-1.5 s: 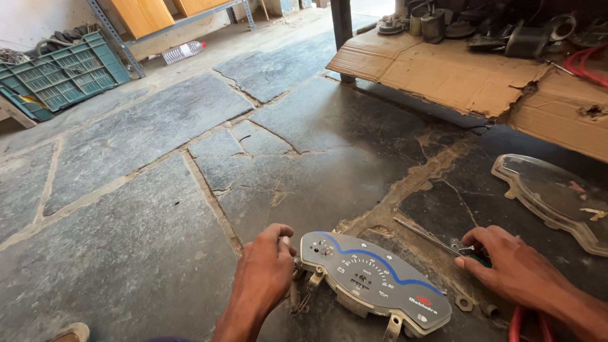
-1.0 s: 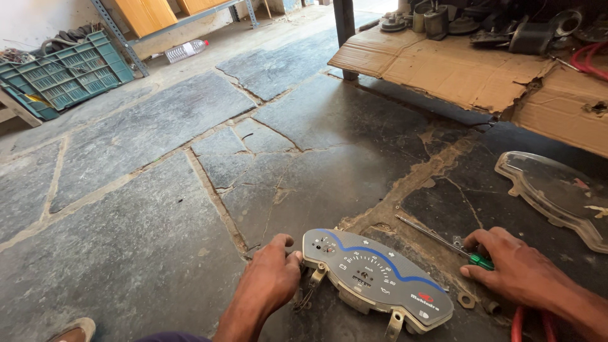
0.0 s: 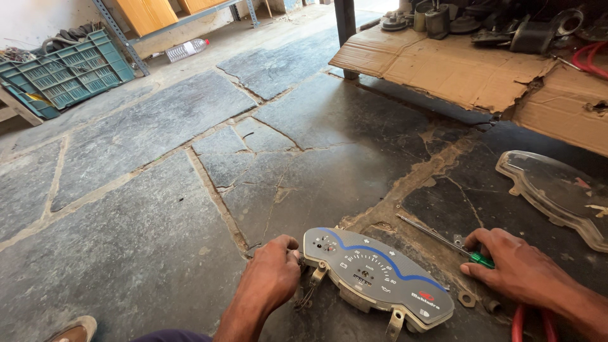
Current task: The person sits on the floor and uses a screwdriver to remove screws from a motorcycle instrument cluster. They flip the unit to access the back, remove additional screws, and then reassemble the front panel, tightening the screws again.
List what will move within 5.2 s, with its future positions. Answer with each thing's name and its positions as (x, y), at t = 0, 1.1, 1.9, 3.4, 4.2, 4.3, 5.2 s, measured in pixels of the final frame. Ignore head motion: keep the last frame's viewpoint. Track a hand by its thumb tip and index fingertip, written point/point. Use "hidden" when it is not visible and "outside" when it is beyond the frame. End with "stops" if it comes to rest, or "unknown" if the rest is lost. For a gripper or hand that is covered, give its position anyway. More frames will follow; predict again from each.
left hand: (294, 252)/(294, 248) (290, 248)/(294, 244) (289, 249)/(294, 246) (282, 267)/(292, 243) stops

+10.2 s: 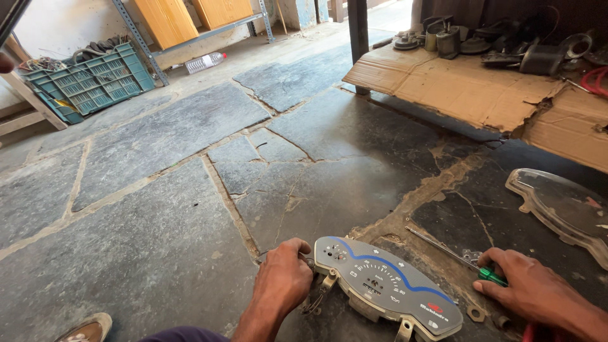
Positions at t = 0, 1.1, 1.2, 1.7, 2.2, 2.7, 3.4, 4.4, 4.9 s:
left hand: (296, 264)/(306, 249) (297, 266)/(307, 250) (297, 266)/(306, 250) (295, 266)/(306, 251) (297, 266)/(306, 250) (298, 269)/(306, 251) (297, 269)/(306, 251) (297, 272)/(304, 252) (298, 277)/(302, 250)

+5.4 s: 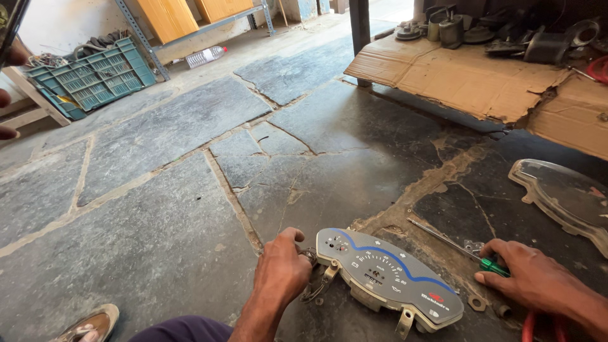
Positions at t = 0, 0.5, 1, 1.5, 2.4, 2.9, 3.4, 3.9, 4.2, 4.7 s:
green-handled screwdriver: (471, 256) (470, 255) (471, 254) (469, 254) (469, 255) (470, 255) (470, 255) (471, 255) (472, 238) (489, 209)
left hand: (297, 262)/(298, 238) (294, 255)/(297, 230) (302, 249)/(302, 235) (303, 242)/(303, 236) (304, 249)/(297, 239) (292, 257)/(297, 237) (288, 261)/(290, 246) (298, 251)/(299, 235) (324, 224)/(294, 219) (352, 253)/(314, 238)
right hand: (478, 277)/(489, 262) (477, 277)/(489, 260) (477, 274)/(488, 258) (477, 274)/(487, 259) (477, 277)/(488, 260) (477, 277)/(488, 261) (476, 276)/(487, 260) (483, 282)/(485, 258) (479, 253)/(484, 234) (508, 214)/(525, 193)

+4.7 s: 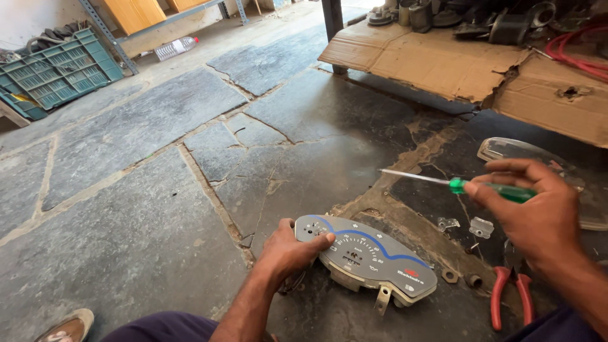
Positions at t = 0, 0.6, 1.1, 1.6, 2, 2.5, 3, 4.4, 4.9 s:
grey motorcycle instrument cluster: (364, 257) (364, 258) (365, 259) (366, 258) (367, 261) (375, 259) (381, 259) (368, 254) (369, 253)
green-handled screwdriver: (456, 185) (466, 199) (467, 200) (469, 198) (469, 198) (466, 171) (390, 214) (448, 228) (435, 232)
left hand: (330, 238)/(293, 227) (319, 231)/(312, 243) (306, 232)/(304, 241) (302, 227)/(305, 240) (300, 227)/(302, 242) (325, 231)/(317, 214) (332, 228)/(331, 210) (328, 236)/(304, 211) (334, 241)/(303, 212)
right hand: (472, 189)/(487, 169) (483, 176)/(495, 166) (488, 175)/(502, 165) (491, 174)/(505, 163) (493, 173)/(510, 159) (505, 142)/(541, 108) (401, 219)/(435, 181) (462, 210)/(495, 174) (445, 218)/(480, 185)

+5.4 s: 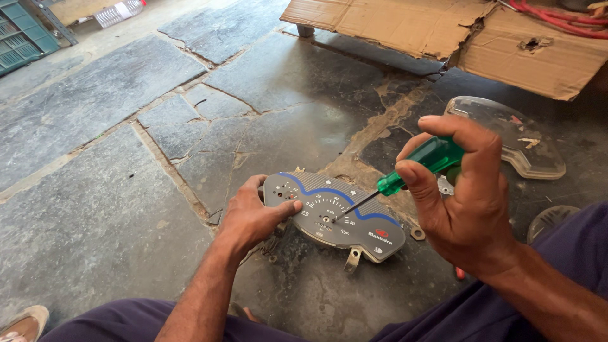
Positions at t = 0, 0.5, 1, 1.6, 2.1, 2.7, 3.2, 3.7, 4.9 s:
green-handled screwdriver: (391, 183) (369, 154) (358, 147) (364, 146) (433, 170) (426, 174) (423, 176) (428, 176) (423, 183)
black smartphone: hidden hidden hidden outside outside outside (224, 277) hidden hidden
red-handled pliers: (460, 273) (460, 273) (460, 273) (460, 273) (460, 273) (460, 273) (460, 273) (460, 273) (473, 245)
left hand: (299, 207)/(266, 181) (313, 241)/(252, 176) (310, 236)/(254, 175) (312, 236)/(254, 175) (281, 227)/(243, 170) outside (174, 244)/(180, 204) (151, 251)/(158, 204) (173, 286)/(167, 239)
right hand: (402, 168)/(435, 127) (387, 129)/(383, 67) (341, 126)/(348, 67) (366, 106)/(366, 73) (476, 161)/(477, 161) (457, 165)/(459, 170) (451, 162)/(458, 164) (454, 169)/(459, 174) (451, 207)/(452, 180)

